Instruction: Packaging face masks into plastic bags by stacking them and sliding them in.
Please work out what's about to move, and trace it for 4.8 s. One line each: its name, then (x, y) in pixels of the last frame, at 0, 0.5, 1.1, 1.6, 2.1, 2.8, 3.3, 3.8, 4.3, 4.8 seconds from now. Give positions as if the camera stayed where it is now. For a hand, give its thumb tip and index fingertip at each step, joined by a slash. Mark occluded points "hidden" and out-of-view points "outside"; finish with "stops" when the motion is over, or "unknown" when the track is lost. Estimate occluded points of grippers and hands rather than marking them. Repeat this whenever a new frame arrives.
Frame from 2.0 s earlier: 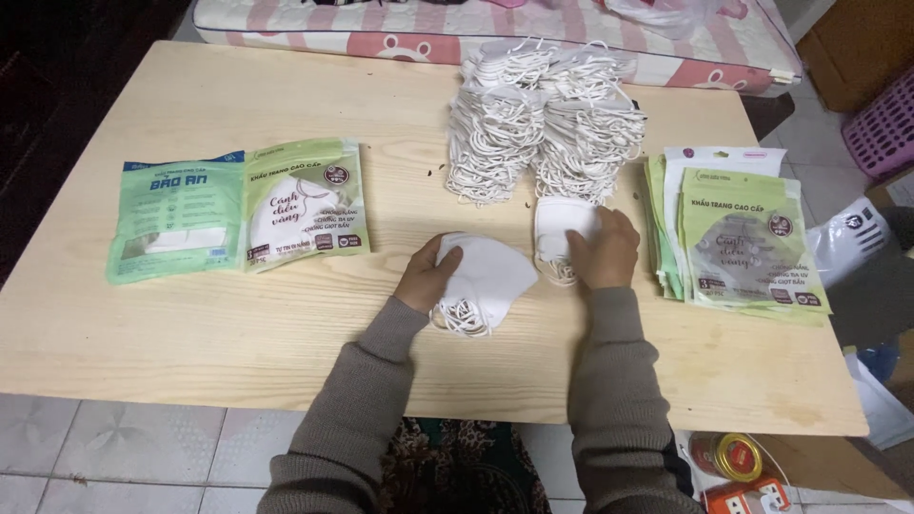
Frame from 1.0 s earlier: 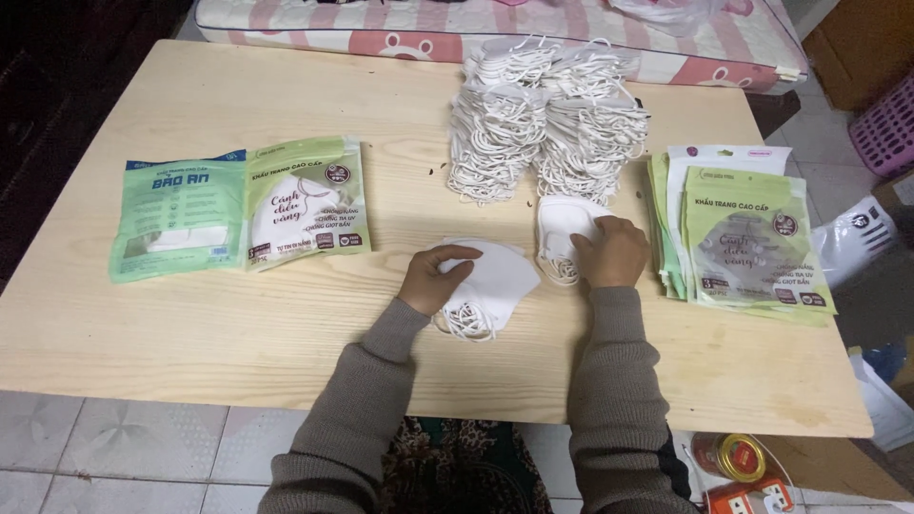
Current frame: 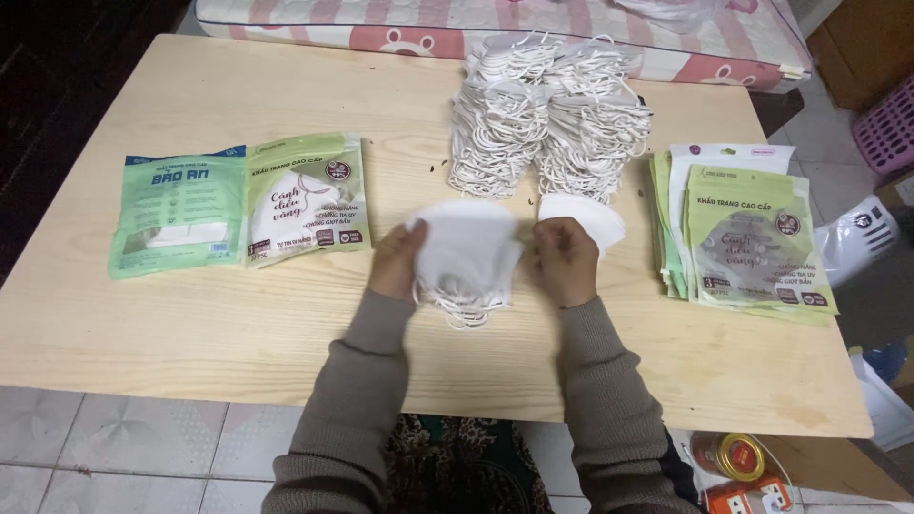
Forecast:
stack of white face masks: (466, 278) (424, 247) (477, 274) (476, 271) (469, 273) (478, 276) stops
white face mask: hidden hidden (567, 222) (567, 222) (521, 248) (482, 262) hidden hidden hidden hidden
white face mask: hidden hidden hidden hidden hidden (574, 220) (574, 220) (566, 215) (487, 266) hidden
left hand: (430, 218)/(430, 228) (379, 211)/(396, 199) (458, 243)/(462, 238) (452, 238)/(460, 235) (449, 239)/(459, 239) (462, 242)/(469, 238) (465, 247)/(474, 239) stops
right hand: (540, 229)/(537, 227) (462, 277)/(480, 229) (573, 234)/(606, 195) (595, 220)/(606, 197) (545, 227)/(543, 217) (515, 231)/(511, 226) (571, 226)/(612, 195) (600, 205)/(604, 198) (510, 245)/(513, 244) (500, 250)/(503, 245)

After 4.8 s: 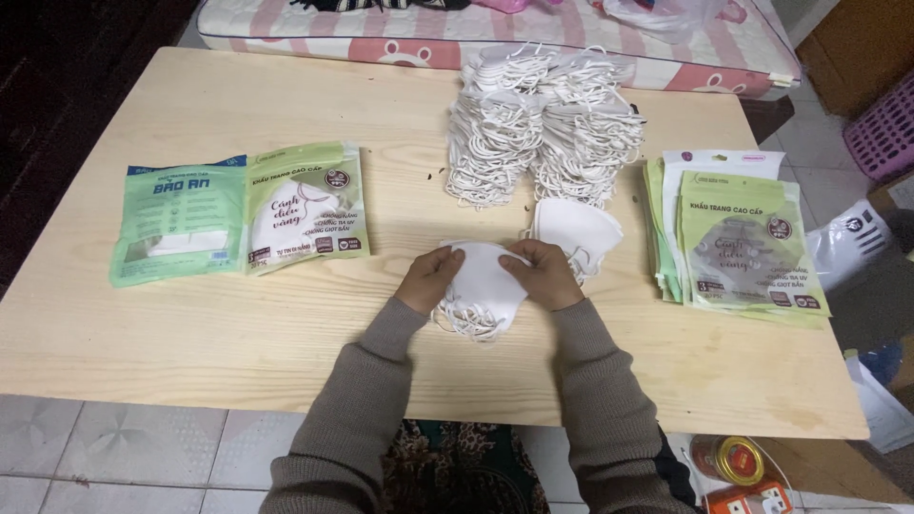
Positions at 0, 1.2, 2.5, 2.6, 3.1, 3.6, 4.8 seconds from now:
white face mask: (577, 230) (565, 230) (480, 272) (480, 273) hidden hidden hidden
white face mask: hidden hidden (573, 231) (573, 231) (573, 231) (565, 231) (487, 270)
left hand: (460, 254)/(469, 255) (465, 257)/(470, 250) (453, 249)/(461, 249) (461, 251)/(465, 248) (463, 253)/(467, 245) (462, 252)/(473, 238) (449, 244)/(463, 236)
right hand: (499, 260)/(502, 255) (578, 232)/(603, 204) (501, 251)/(505, 241) (500, 251)/(503, 242) (572, 230)/(598, 208) (585, 228)/(599, 220) (515, 248)/(526, 241)

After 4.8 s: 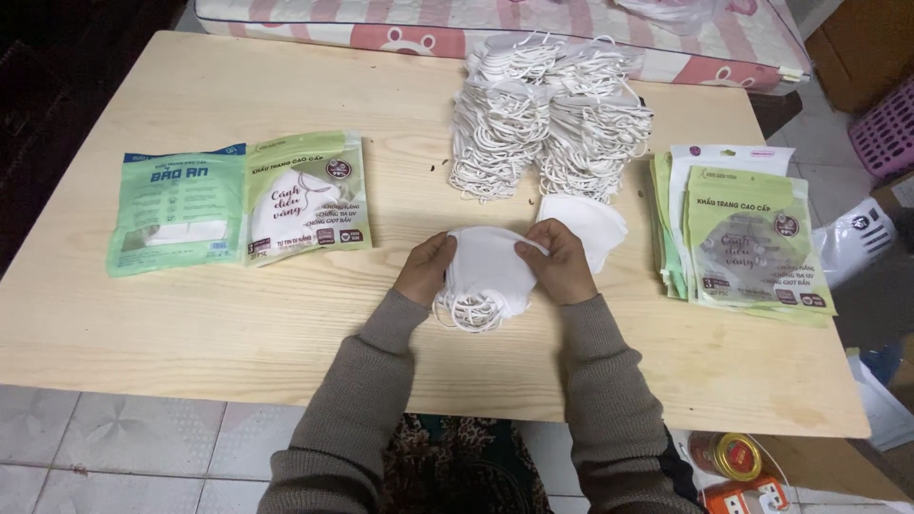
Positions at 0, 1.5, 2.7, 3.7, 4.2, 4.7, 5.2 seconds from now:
stack of white face masks: (487, 280) (484, 278) (431, 253) (475, 264) (473, 273) (476, 272) (485, 273)
white face mask: (584, 227) (489, 265) hidden hidden hidden hidden hidden
white face mask: hidden (582, 229) (582, 229) (567, 223) (492, 266) (482, 267) hidden
left hand: (451, 238)/(465, 230) (457, 242)/(467, 235) (380, 217)/(387, 200) (446, 236)/(452, 225) (450, 238)/(458, 229) (461, 245)/(468, 230) (461, 246)/(468, 229)
right hand: (518, 243)/(529, 236) (510, 244)/(522, 238) (471, 278)/(487, 232) (587, 231)/(590, 218) (515, 244)/(516, 234) (494, 246)/(498, 238) (567, 231)/(595, 207)

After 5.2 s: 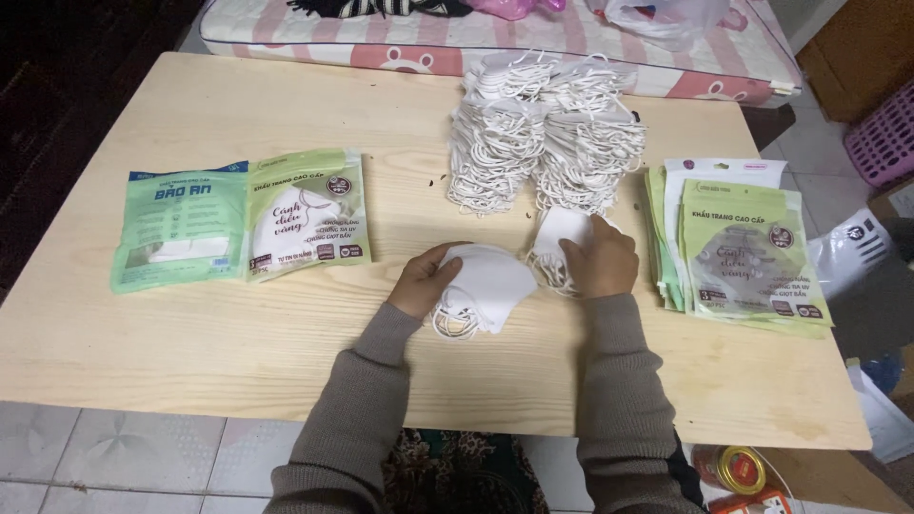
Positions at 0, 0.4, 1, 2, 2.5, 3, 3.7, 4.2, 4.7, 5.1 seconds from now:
white face mask: (566, 237) (570, 238) (485, 279) hidden hidden hidden hidden hidden hidden hidden
white face mask: hidden hidden (579, 239) (579, 239) (550, 244) (476, 277) hidden hidden hidden hidden
right hand: (565, 242)/(592, 218) (564, 246)/(604, 215) (501, 260)/(505, 253) (569, 240)/(607, 211) (547, 247)/(562, 226) (477, 281)/(493, 269) (574, 229)/(593, 213) (574, 244)/(618, 214) (584, 245)/(616, 212) (588, 244)/(612, 222)

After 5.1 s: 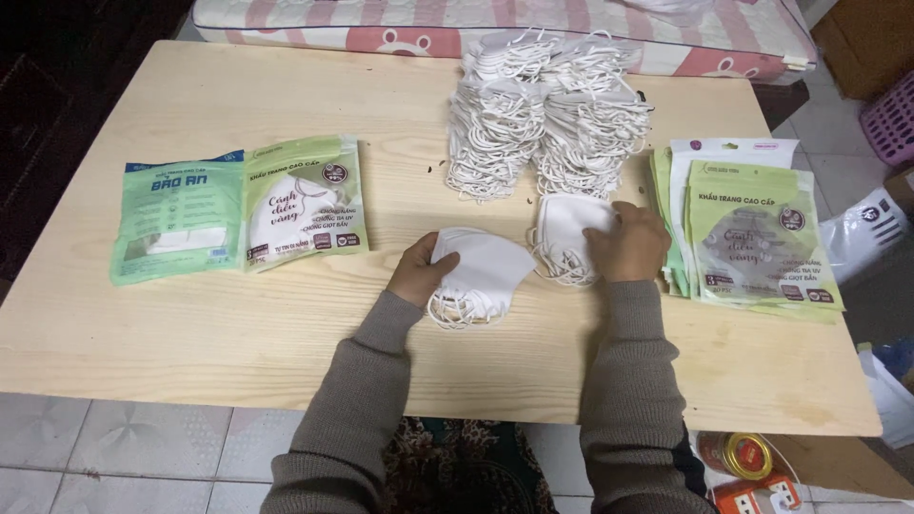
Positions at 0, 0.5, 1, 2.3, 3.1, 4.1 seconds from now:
stack of white face masks: (480, 274) (475, 274) (475, 274) (464, 245) (468, 249) (445, 273)
white face mask: (573, 226) (549, 227) (478, 263) hidden hidden hidden
left hand: (457, 253)/(458, 237) (456, 249)/(459, 236) (454, 239)/(459, 232) (408, 224)/(429, 208) (441, 243)/(437, 223) (405, 217)/(421, 231)
right hand: (591, 231)/(616, 208) (570, 214)/(580, 207) (495, 250)/(503, 243) (466, 288)/(482, 243) (533, 233)/(514, 205) (440, 299)/(452, 269)

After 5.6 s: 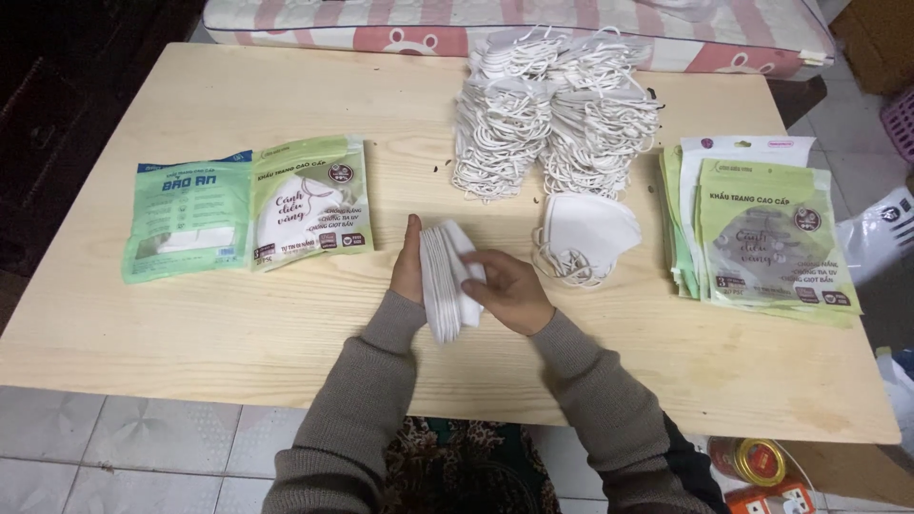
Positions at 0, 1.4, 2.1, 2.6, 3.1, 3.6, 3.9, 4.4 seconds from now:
right hand: (462, 286)/(461, 256) (466, 280)/(459, 253) (473, 273)/(464, 243) (462, 285)/(461, 249) (464, 282)/(460, 249) (473, 271)/(461, 243) (461, 282)/(460, 246) (469, 280)/(468, 234)

